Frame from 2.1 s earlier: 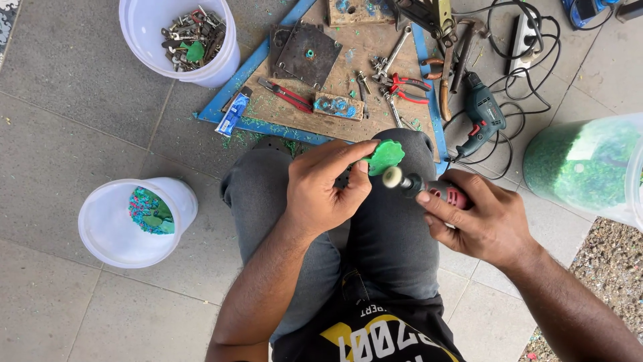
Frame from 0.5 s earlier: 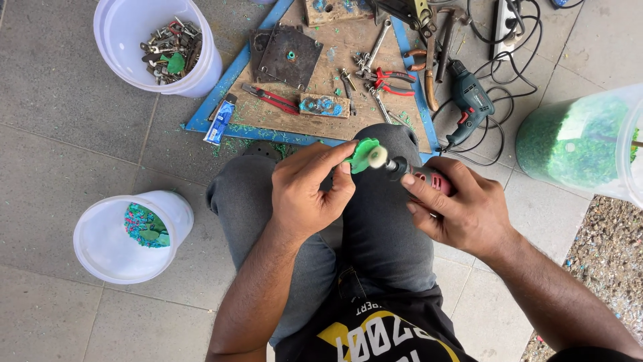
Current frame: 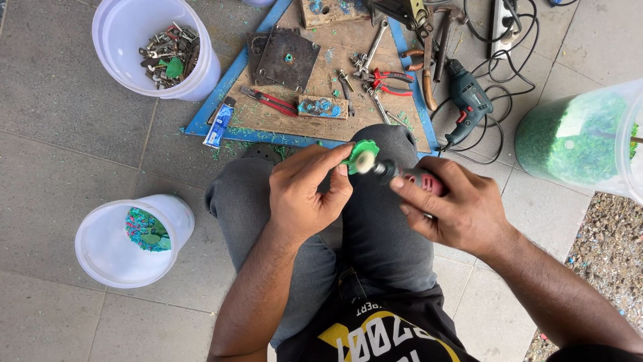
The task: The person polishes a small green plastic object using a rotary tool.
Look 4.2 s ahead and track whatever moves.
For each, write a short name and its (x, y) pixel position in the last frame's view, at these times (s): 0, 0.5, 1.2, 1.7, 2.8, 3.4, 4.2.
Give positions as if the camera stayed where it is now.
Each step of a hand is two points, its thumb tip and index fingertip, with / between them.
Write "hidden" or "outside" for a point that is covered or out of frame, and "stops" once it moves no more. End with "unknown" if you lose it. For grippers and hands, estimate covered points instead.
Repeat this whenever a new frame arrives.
red and black rotary tool: (422, 182) (422, 187) (424, 183) (428, 179) (432, 183) (435, 187) (418, 194)
right hand: (406, 203)/(395, 178) (407, 207)/(390, 184) (408, 207)/(392, 182) (409, 202)/(395, 178) (418, 201)/(403, 180) (419, 207)/(404, 186) (400, 212)/(403, 171)

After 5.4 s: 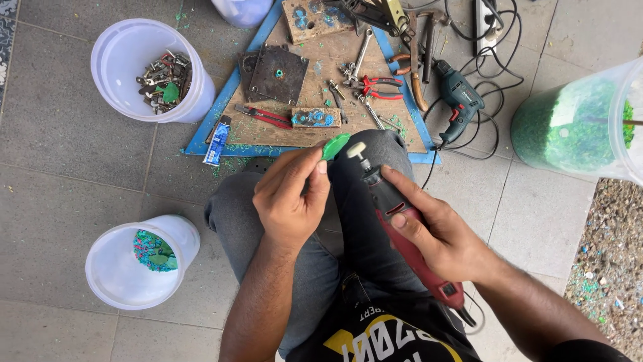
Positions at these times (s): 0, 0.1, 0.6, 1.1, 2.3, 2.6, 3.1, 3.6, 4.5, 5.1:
green plastic leaf-shaped piece: (335, 147) (335, 145) (338, 148) (329, 147) (331, 157) (332, 157) (331, 156) (332, 156) (338, 173) (342, 174)
red and black rotary tool: (407, 229) (408, 234) (413, 238) (422, 232) (410, 218) (407, 216) (409, 219) (416, 219) (415, 216) (411, 215)
left hand: (321, 160)/(320, 145) (319, 158)/(320, 143) (321, 157)/(325, 141) (311, 157)/(312, 145) (316, 163)/(315, 143) (319, 163)/(317, 144) (316, 161)/(315, 142) (317, 161)/(314, 143) (320, 176)/(326, 158) (325, 179)/(332, 159)
right hand: (396, 218)/(389, 169) (400, 220)/(384, 174) (400, 211)/(379, 167) (408, 210)/(382, 162) (398, 225)/(384, 175) (395, 223)/(381, 171) (397, 226)/(382, 175) (401, 226)/(385, 175) (410, 230)/(393, 193) (409, 231)/(391, 194)

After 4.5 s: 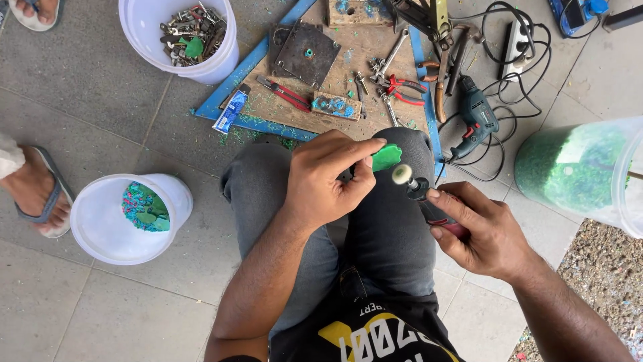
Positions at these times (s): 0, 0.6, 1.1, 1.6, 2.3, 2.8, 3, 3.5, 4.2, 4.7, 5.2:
green plastic leaf-shaped piece: (386, 157) (389, 159) (388, 154) (387, 151) (390, 151) (388, 151) (389, 149) (391, 147) (386, 153) (385, 157) (380, 145)
red and black rotary tool: (444, 216) (441, 215) (442, 219) (442, 216) (435, 218) (436, 212) (431, 214) (435, 215) (446, 211) (442, 203) (431, 211)
left hand: (365, 157)/(378, 138) (368, 161)/(384, 141) (369, 158)/(382, 138) (369, 152)/(375, 133) (372, 154)/(378, 136) (372, 156)/(378, 139) (372, 157)/(380, 138) (371, 156)/(383, 137) (373, 158)/(365, 138) (377, 160)/(378, 146) (374, 153)/(369, 138)
right hand: (433, 230)/(429, 189) (433, 231)/(427, 190) (431, 232)/(427, 186) (428, 231)/(427, 187) (420, 232)/(417, 187) (426, 227)/(424, 180) (422, 228)/(421, 180) (422, 226)/(418, 177) (435, 223)/(435, 178) (430, 218)/(428, 174) (421, 225)/(418, 180)

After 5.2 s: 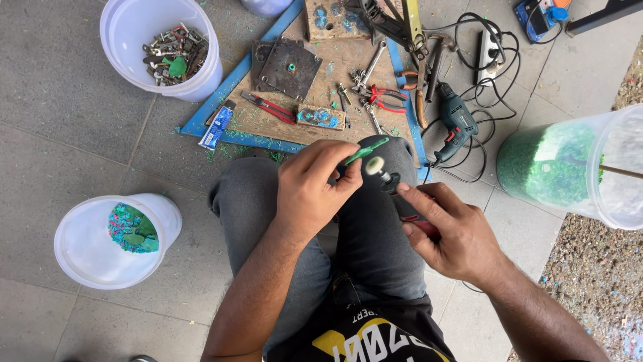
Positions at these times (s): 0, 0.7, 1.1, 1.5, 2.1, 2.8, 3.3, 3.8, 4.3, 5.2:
green plastic leaf-shaped piece: (364, 152) (374, 158) (365, 157) (356, 162) (355, 161) (353, 160) (352, 159) (350, 158) (347, 154) (356, 150)
red and black rotary tool: (416, 213) (423, 213) (438, 206) (430, 203) (432, 197) (438, 193) (441, 192) (447, 192) (439, 191) (424, 234)
right hand: (408, 227)/(402, 184) (413, 229)/(406, 182) (429, 222)/(428, 174) (417, 221)/(407, 186) (417, 216)/(397, 193) (424, 209)/(393, 190) (423, 212)/(389, 192) (432, 210)/(399, 190) (422, 213)/(401, 185) (408, 228)/(395, 178)

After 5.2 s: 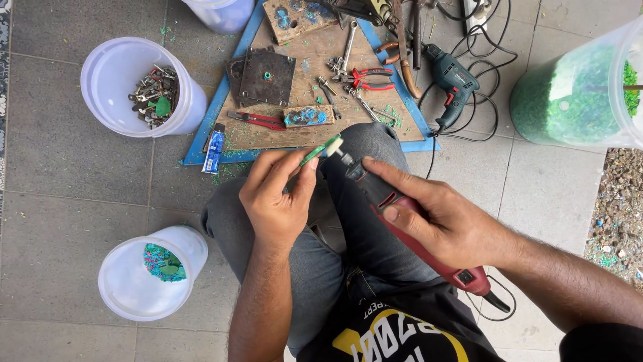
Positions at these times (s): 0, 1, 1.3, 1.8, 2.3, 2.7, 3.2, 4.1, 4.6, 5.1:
green plastic leaf-shaped piece: (320, 150) (313, 154) (310, 155) (353, 179) (353, 187) (353, 189) (349, 183) (351, 180) stops
red and black rotary tool: (409, 219) (410, 225) (423, 205) (413, 203) (410, 206) (416, 200) (406, 205) (400, 204) stops
left hand: (314, 160)/(309, 146) (308, 159)/(303, 145) (307, 159)/(305, 143) (350, 186)/(339, 181) (351, 193)/(339, 189) (350, 195)/(337, 189) (349, 191)/(337, 181) (354, 195)/(341, 174) stops
right hand: (389, 217)/(370, 168) (394, 216)/(368, 171) (409, 207)/(393, 153) (399, 213)/(408, 170) (392, 216)/(401, 175) (397, 207)/(406, 165) (389, 214)/(395, 175) (387, 216)/(385, 175) stops

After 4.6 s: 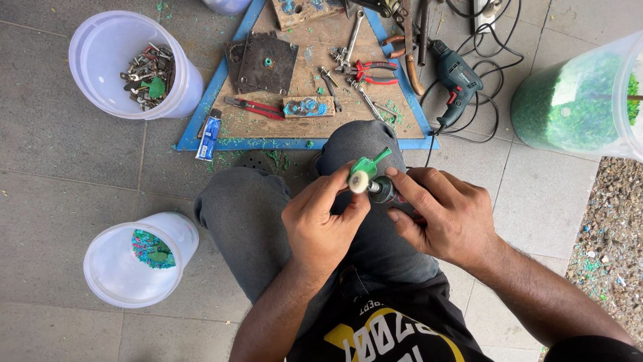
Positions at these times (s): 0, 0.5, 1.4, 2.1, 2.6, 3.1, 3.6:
green plastic leaf-shaped piece: (365, 168) (363, 170) (358, 177) (360, 183) stops
red and black rotary tool: (407, 201) (408, 200) (416, 205) (423, 200) (420, 206) (415, 200) (432, 193)
right hand: (391, 212)/(391, 168) (392, 213)/(392, 169) (400, 215)/(400, 173) (404, 211)/(404, 171) (406, 216)/(403, 176) (397, 212)/(398, 171) (414, 201)/(419, 159)

